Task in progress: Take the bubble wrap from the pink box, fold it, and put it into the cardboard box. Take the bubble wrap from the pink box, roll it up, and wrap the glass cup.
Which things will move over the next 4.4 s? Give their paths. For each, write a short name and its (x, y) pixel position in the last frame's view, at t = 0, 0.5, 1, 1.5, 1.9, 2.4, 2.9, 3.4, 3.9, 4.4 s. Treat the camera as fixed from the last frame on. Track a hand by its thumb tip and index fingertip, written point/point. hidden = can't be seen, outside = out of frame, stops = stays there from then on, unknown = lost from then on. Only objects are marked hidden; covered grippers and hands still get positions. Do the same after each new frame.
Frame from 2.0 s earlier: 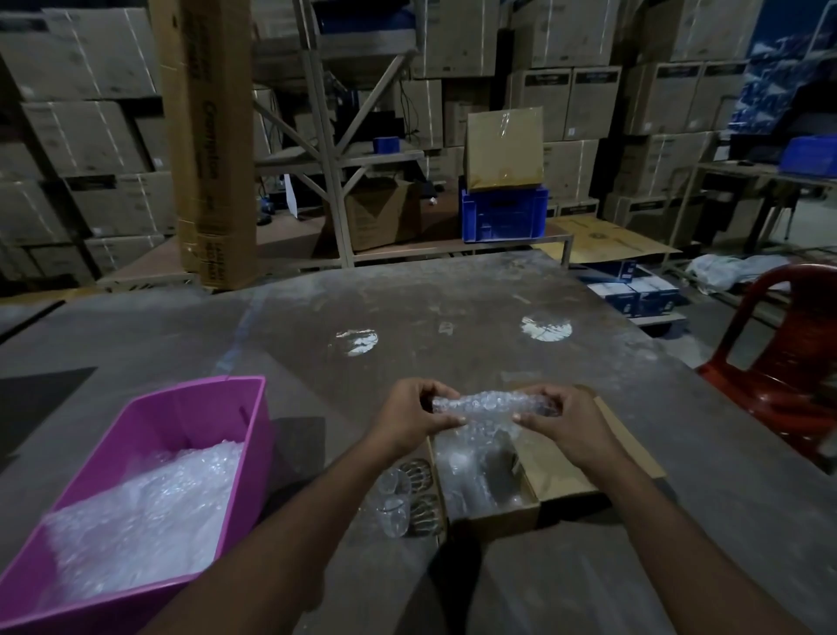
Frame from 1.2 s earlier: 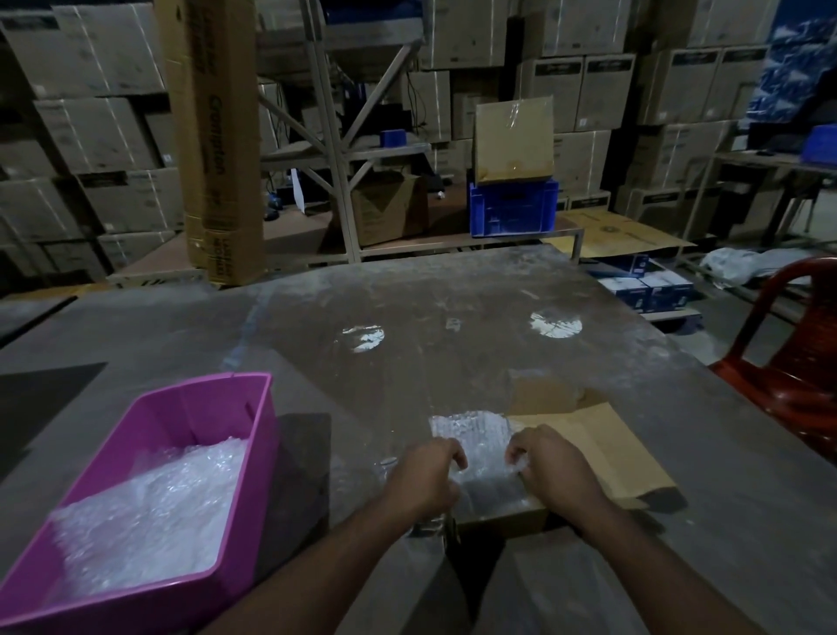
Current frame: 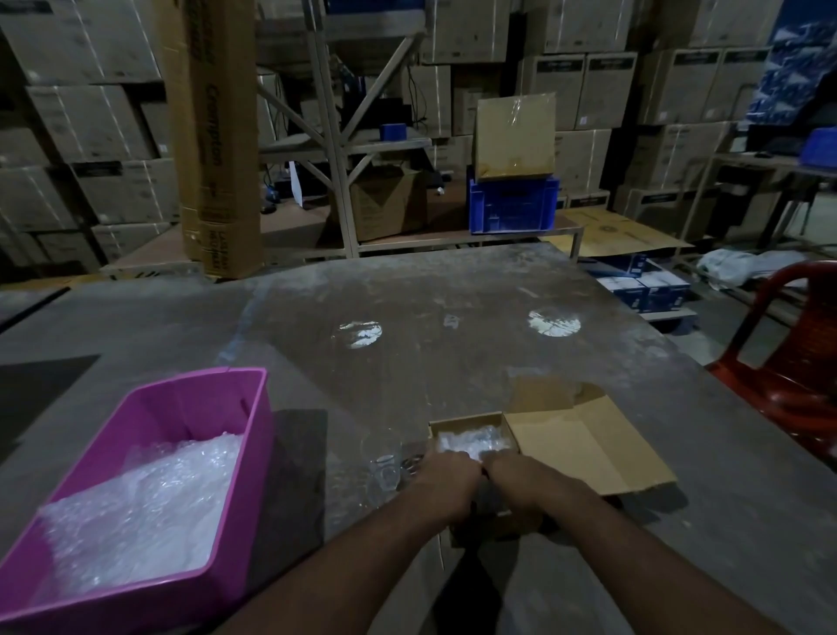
clear bubble wrap sheet: (144, 511) (144, 511) (144, 511) (144, 511) (144, 511) (144, 511) (144, 511) (144, 511) (132, 522) (126, 512)
left hand: (471, 498)/(465, 481) (483, 505)/(471, 452) (468, 500)/(463, 466) (454, 511)/(449, 489) (446, 443)/(442, 440) (205, 426)/(200, 440) outside outside (12, 417)/(17, 422) (88, 446)/(97, 445)
right hand: (486, 486)/(481, 463) (479, 472)/(470, 443) (500, 467)/(496, 460) (515, 496)/(516, 495) (466, 451)/(458, 445) (256, 487)/(226, 485) (85, 547)/(86, 530) (129, 482)/(120, 449) (141, 480)/(119, 469) (159, 467)/(150, 461)

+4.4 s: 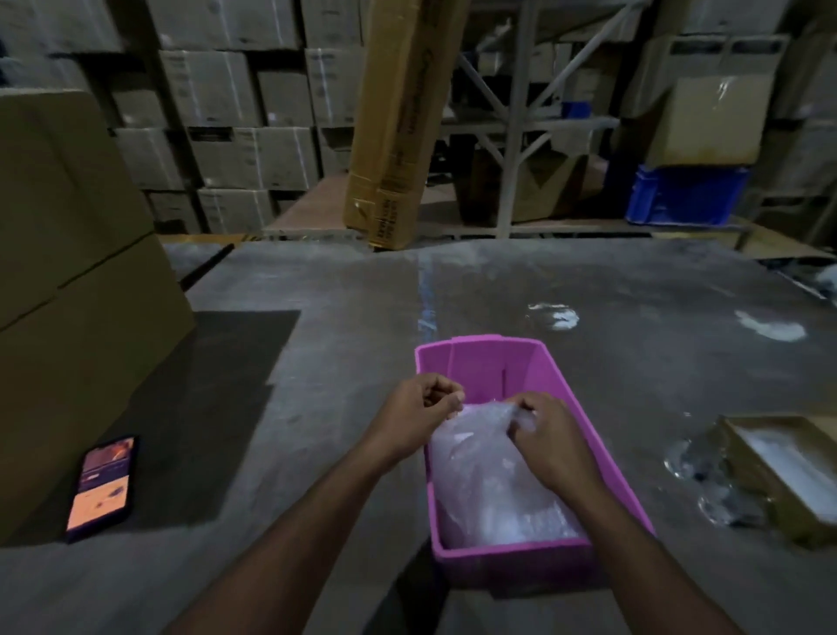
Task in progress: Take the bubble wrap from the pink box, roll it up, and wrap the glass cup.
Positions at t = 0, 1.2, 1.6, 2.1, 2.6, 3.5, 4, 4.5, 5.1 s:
clear bubble wrap sheet: (487, 465) (478, 473) (488, 463) (488, 426) (497, 417) (465, 372) (460, 372) (497, 376) (677, 361)
left hand: (459, 398)/(460, 397) (423, 414)/(428, 422) (479, 422)/(462, 395) (457, 367)/(457, 374) (469, 373)/(465, 354) (406, 302)/(409, 308) (396, 311)/(401, 318) (394, 300)/(403, 313) (574, 478)/(568, 446)
right hand: (508, 426)/(502, 419) (476, 434)/(471, 437) (494, 410)/(491, 412) (519, 386)/(504, 367) (485, 405)/(491, 370) (512, 470)/(514, 451) (499, 501)/(492, 482) (564, 387)/(555, 395) (704, 381)/(708, 370)

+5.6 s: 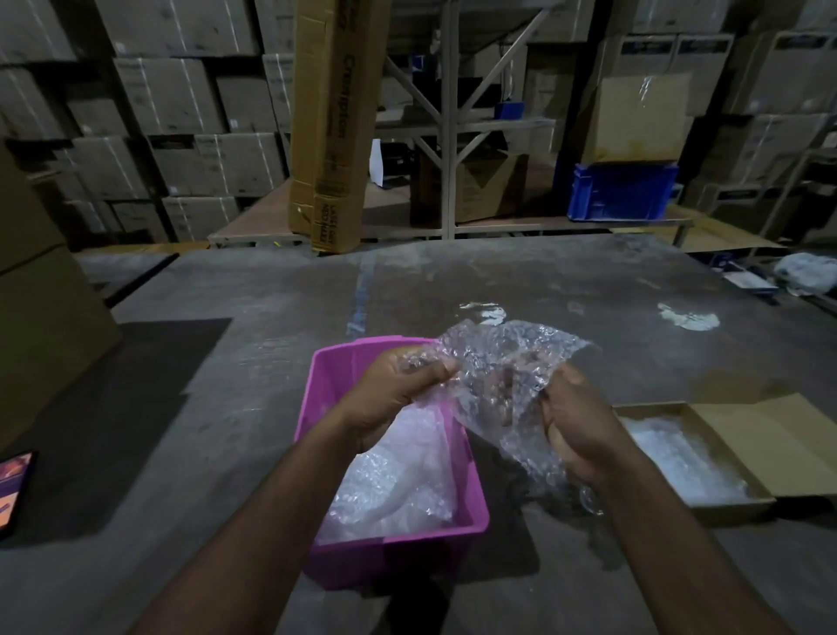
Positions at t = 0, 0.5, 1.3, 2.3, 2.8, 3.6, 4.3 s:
clear bubble wrap sheet: (507, 386) (500, 404) (576, 503) (633, 447) (614, 431) (590, 413) (595, 394)
left hand: (452, 368)/(457, 367) (443, 352)/(439, 344) (534, 438)/(492, 361) (571, 402)/(559, 375) (550, 383)/(541, 379) (516, 352)/(529, 334) (540, 357)/(542, 356)
right hand: (521, 356)/(498, 364) (544, 397)/(546, 371) (602, 439)/(602, 382) (675, 382)/(679, 361) (659, 373)/(660, 364) (659, 367)/(650, 357) (634, 369)/(638, 373)

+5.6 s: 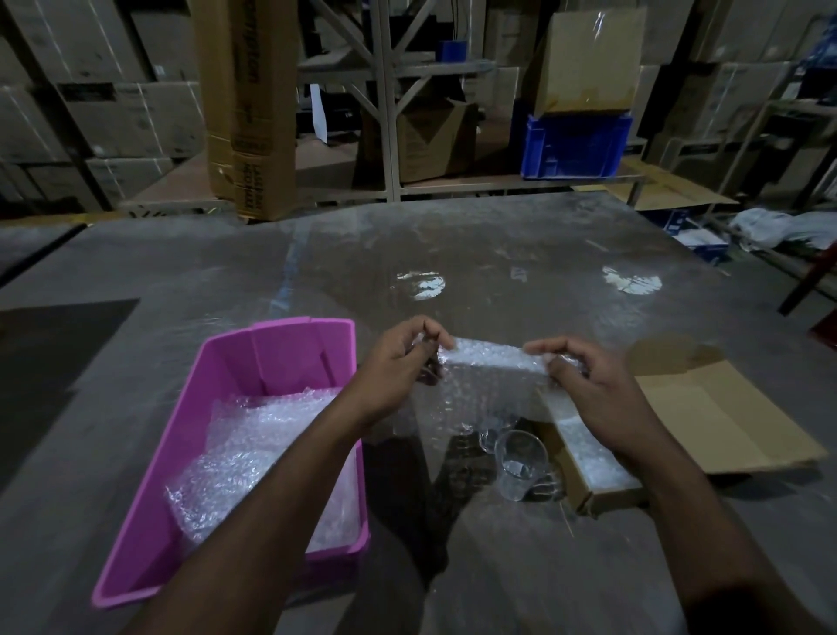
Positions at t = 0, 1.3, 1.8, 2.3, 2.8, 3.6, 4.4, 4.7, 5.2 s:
clear bubble wrap sheet: (492, 373) (530, 364) (519, 361) (521, 357) (501, 380) (518, 369) (533, 388) (530, 410) (513, 457)
left hand: (434, 338)/(449, 346) (491, 347)/(496, 325) (498, 353)/(496, 330) (478, 342)/(478, 340) (470, 347)/(455, 342) (521, 382)/(511, 361) (519, 390)/(531, 398) (512, 414)/(509, 398) (524, 481)/(525, 423)
right hand: (545, 355)/(527, 349) (571, 378)/(573, 360) (582, 362)/(561, 355) (567, 370)/(559, 382) (534, 407)/(528, 362) (531, 402)/(534, 385) (537, 393)/(538, 365) (533, 411)/(538, 388) (521, 440)/(512, 438)

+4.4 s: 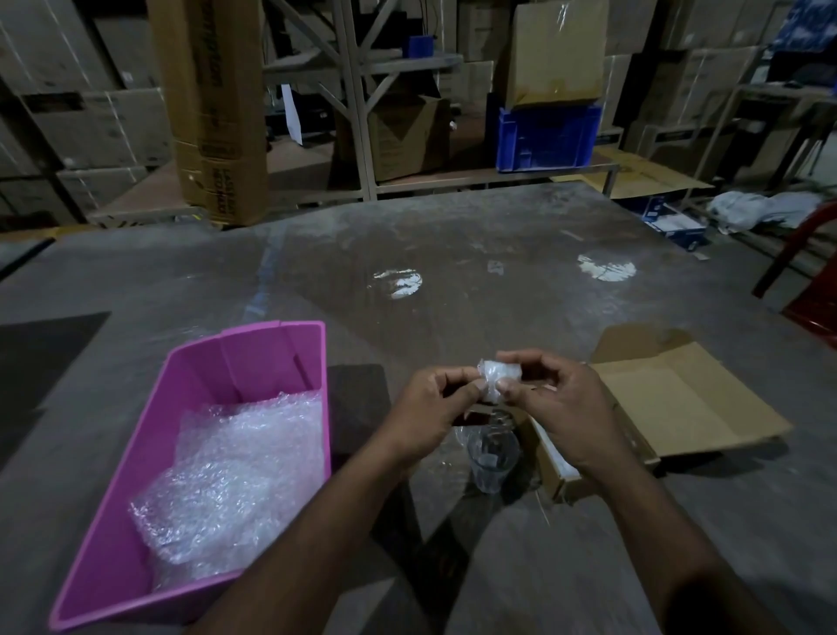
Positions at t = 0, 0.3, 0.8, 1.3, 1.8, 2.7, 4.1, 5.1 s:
clear bubble wrap sheet: (497, 380) (497, 402) (484, 450) (488, 457) (484, 458) (480, 456) hidden (479, 482)
clear bubble wrap sheet: (233, 484) (233, 484) (233, 484) (233, 484) (233, 484) (233, 484) (233, 484) (204, 507)
left hand: (483, 383)/(497, 389) (481, 406)/(477, 391) (495, 473)/(494, 415) (506, 474)/(486, 395) (499, 475)/(487, 403) (491, 474)/(475, 396) (263, 462)/(245, 418) (199, 338)/(187, 318)
right hand: (500, 385)/(500, 356) (499, 403)/(502, 380) (491, 432)/(483, 431) (505, 447)/(489, 449) (513, 483)/(492, 474) (488, 474)/(470, 447) (291, 481)/(275, 450) (280, 424)/(255, 438)

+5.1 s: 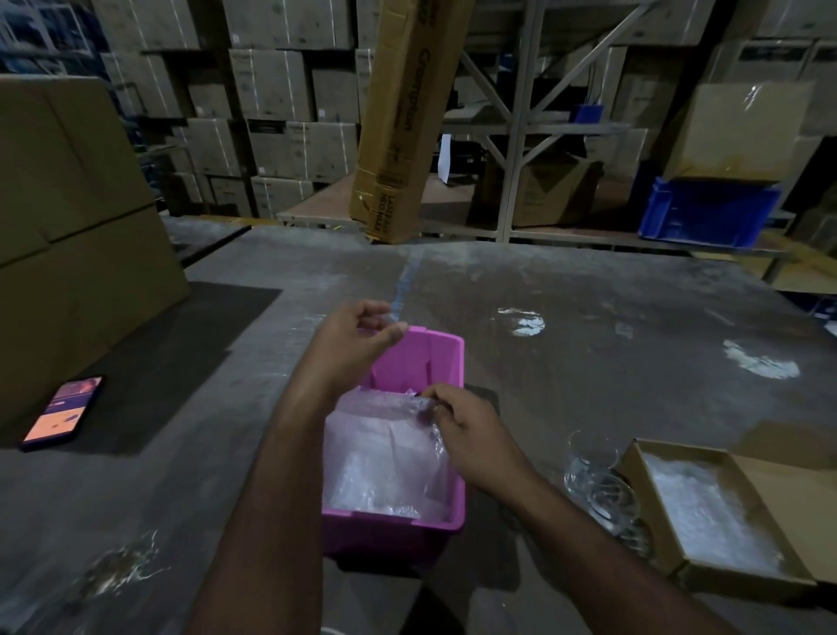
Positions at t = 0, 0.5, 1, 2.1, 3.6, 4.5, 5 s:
clear bubble wrap sheet: (386, 452) (468, 414) (557, 366) (656, 388) (653, 400) (673, 411) (667, 402)
left hand: (403, 323)/(392, 306) (476, 368)/(482, 329) (511, 301)/(508, 287) (586, 336)/(592, 319) (572, 293)/(567, 285) (612, 319)/(606, 297) (604, 304)/(631, 295)
right hand: (440, 409)/(419, 414) (520, 348)/(507, 353) (676, 387)/(657, 378) (750, 314)/(760, 278) (767, 314)/(745, 302) (775, 343)/(781, 317) (780, 347)/(768, 327)

